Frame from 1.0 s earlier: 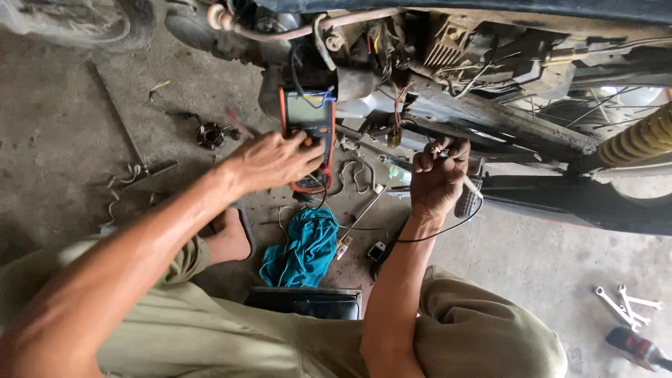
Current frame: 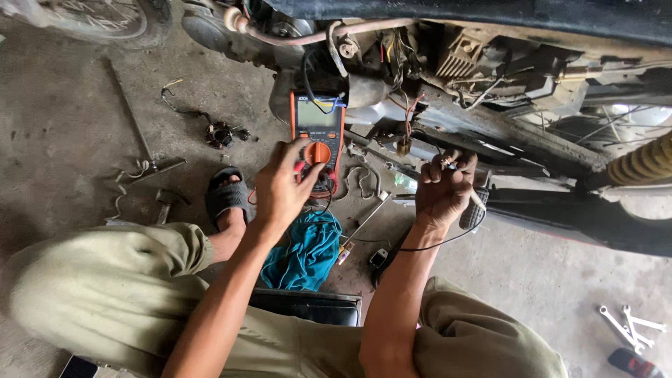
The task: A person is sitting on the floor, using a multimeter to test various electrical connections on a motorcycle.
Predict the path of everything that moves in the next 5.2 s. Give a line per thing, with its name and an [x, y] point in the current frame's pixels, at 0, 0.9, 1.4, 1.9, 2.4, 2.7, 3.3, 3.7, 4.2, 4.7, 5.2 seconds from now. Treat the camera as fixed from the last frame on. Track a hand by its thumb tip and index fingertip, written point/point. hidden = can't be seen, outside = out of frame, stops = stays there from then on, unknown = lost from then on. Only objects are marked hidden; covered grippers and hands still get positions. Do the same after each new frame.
red test probe: [300, 167] [302, 163] [304, 163] [307, 165] [337, 171] [356, 175] [387, 182] [395, 168] [396, 166] [399, 167] [398, 159]
left hand: [317, 170]/[305, 144] [318, 171]/[324, 148] [329, 168]/[314, 152] [330, 162]/[310, 159] [285, 186]/[300, 169] [370, 211]/[378, 201] [394, 188]/[397, 180] [401, 172]/[406, 160] [399, 174]/[402, 162] [405, 172]/[405, 159] [401, 166]/[399, 145]

